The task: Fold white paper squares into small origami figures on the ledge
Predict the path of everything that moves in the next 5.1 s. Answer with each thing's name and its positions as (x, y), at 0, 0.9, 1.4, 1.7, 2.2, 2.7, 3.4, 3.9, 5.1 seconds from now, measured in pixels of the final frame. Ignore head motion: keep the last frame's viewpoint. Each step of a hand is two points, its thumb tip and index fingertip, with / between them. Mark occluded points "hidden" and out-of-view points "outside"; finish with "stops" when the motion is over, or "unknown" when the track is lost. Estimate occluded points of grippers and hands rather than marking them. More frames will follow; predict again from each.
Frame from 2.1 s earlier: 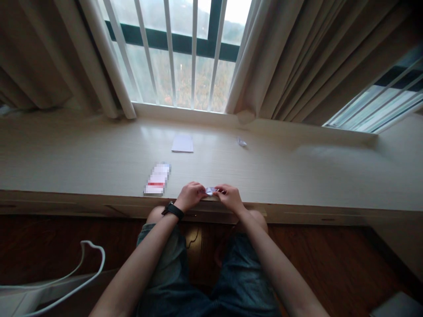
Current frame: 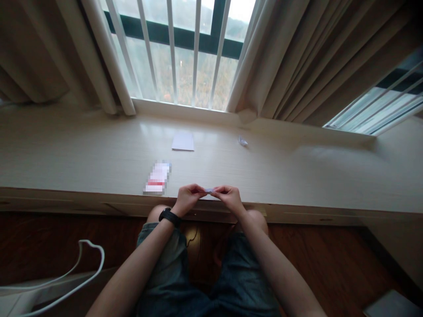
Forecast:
small white origami figure: (209, 190) (208, 187) (210, 185) (212, 189) (217, 187) (213, 186) (213, 186) stops
left hand: (208, 193)/(205, 192) (212, 190)/(208, 184) (212, 188)/(208, 181) (214, 191)/(209, 191) (216, 188)/(211, 187) (208, 184)/(208, 186) (214, 198)/(216, 186) (213, 198)/(216, 187) (209, 185)/(204, 179)
right hand: (212, 193)/(213, 194) (213, 189)/(216, 182) (214, 189)/(216, 180) (212, 193)/(212, 186) (217, 190)/(218, 183) (220, 186)/(219, 184) (215, 195)/(211, 185) (223, 190)/(220, 180) (220, 189)/(219, 190)

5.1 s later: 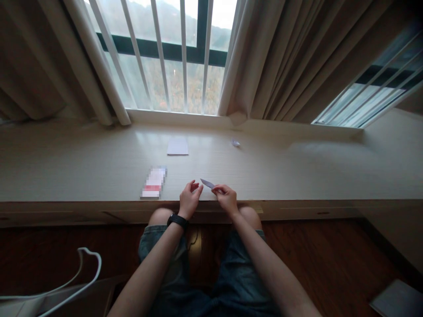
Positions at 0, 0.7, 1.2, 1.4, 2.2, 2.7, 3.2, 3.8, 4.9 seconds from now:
small white origami figure: (209, 184) (206, 189) (205, 195) (206, 196) (205, 197) (207, 196) (208, 196) (207, 192) (224, 164)
left hand: (202, 186)/(198, 181) (206, 188)/(205, 183) (204, 193)/(206, 189) (204, 193)/(206, 192) (204, 196)/(202, 193) (206, 194)/(202, 192) (208, 192)/(204, 191) (208, 188)/(202, 191) (195, 184)/(193, 189)
right hand: (214, 190)/(213, 190) (208, 190)/(206, 190) (207, 192)/(206, 193) (207, 192)/(207, 193) (208, 194)/(205, 194) (208, 194)/(206, 194) (209, 194)/(207, 193) (210, 188)/(210, 191) (226, 164)/(226, 165)

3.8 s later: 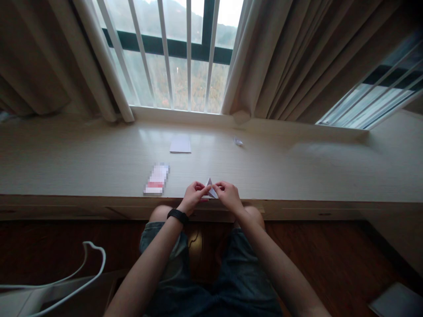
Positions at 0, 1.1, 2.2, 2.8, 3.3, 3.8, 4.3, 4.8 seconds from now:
small white origami figure: (210, 189) (227, 162) (233, 142) stops
left hand: (212, 186)/(205, 188) (198, 182)/(195, 187) stops
right hand: (213, 186)/(213, 188) (229, 162)/(229, 163) (232, 157)/(231, 157) (226, 155)/(224, 150) (236, 147)/(237, 145) (236, 145)/(236, 142) (244, 143)/(247, 138) (239, 144)/(243, 140)

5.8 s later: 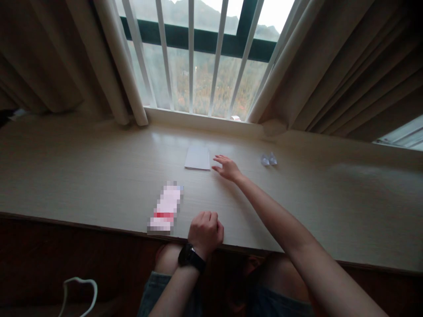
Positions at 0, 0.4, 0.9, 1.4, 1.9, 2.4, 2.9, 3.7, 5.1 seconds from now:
white paper square: (198, 158) (198, 158) (196, 163) (196, 162) (210, 191) (231, 229) (243, 232) (244, 229) (234, 229)
left hand: (216, 222)/(216, 224) (216, 223)/(215, 224) (215, 223)/(216, 224) (215, 223)/(215, 224) (211, 221)/(212, 212) (215, 229)/(224, 220) (233, 256)/(238, 240) (230, 268)/(240, 248) (227, 263)/(234, 240)
right hand: (214, 166)/(213, 159) (197, 170)/(197, 161) (202, 166)/(200, 167) (201, 170)/(204, 169) (227, 203)/(224, 204) (258, 250)/(247, 243) (279, 247)/(275, 230) (265, 245)/(271, 230) (242, 256)/(235, 244)

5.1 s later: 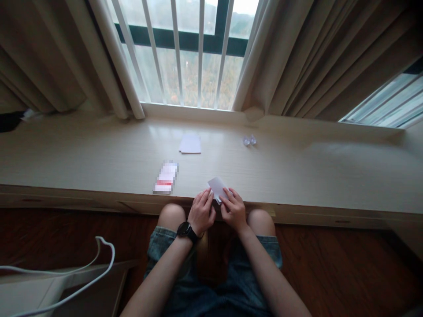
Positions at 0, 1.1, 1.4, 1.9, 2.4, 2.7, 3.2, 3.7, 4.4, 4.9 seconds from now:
white paper square: (218, 189) (216, 186) (216, 181) (219, 184) stops
left hand: (212, 208)/(216, 192) (215, 182)/(214, 185) (217, 178)/(211, 175) (218, 181)/(214, 178) (218, 182)/(215, 173) stops
right hand: (224, 204)/(218, 197) (222, 197)/(217, 187) (220, 197)/(213, 187) (221, 175)/(221, 169) (218, 180)/(218, 174) (220, 180)/(220, 173) (219, 180)/(220, 174) (219, 180)/(219, 174) (218, 179)/(221, 171) (224, 176)/(225, 172)

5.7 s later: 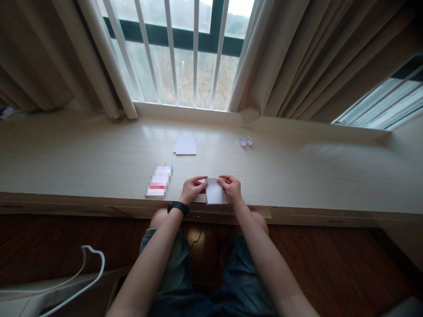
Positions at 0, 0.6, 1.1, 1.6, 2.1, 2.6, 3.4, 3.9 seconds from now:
white paper square: (215, 191) (214, 192) (213, 190) (213, 188) (209, 189) (209, 189) (208, 186) (211, 190)
left hand: (210, 183)/(209, 177) (209, 181)/(207, 181) (207, 180)/(206, 179) (206, 179)/(205, 178) (206, 179)/(205, 178) (205, 179)/(206, 178) (203, 179)/(202, 183) (207, 185)/(208, 184)
right hand: (218, 179)/(219, 178) (217, 180)/(217, 177) (215, 183)/(215, 176) (214, 186)/(217, 176) (211, 198)/(207, 185) (212, 198)/(209, 186) (217, 189)/(214, 187) (216, 179)/(217, 181)

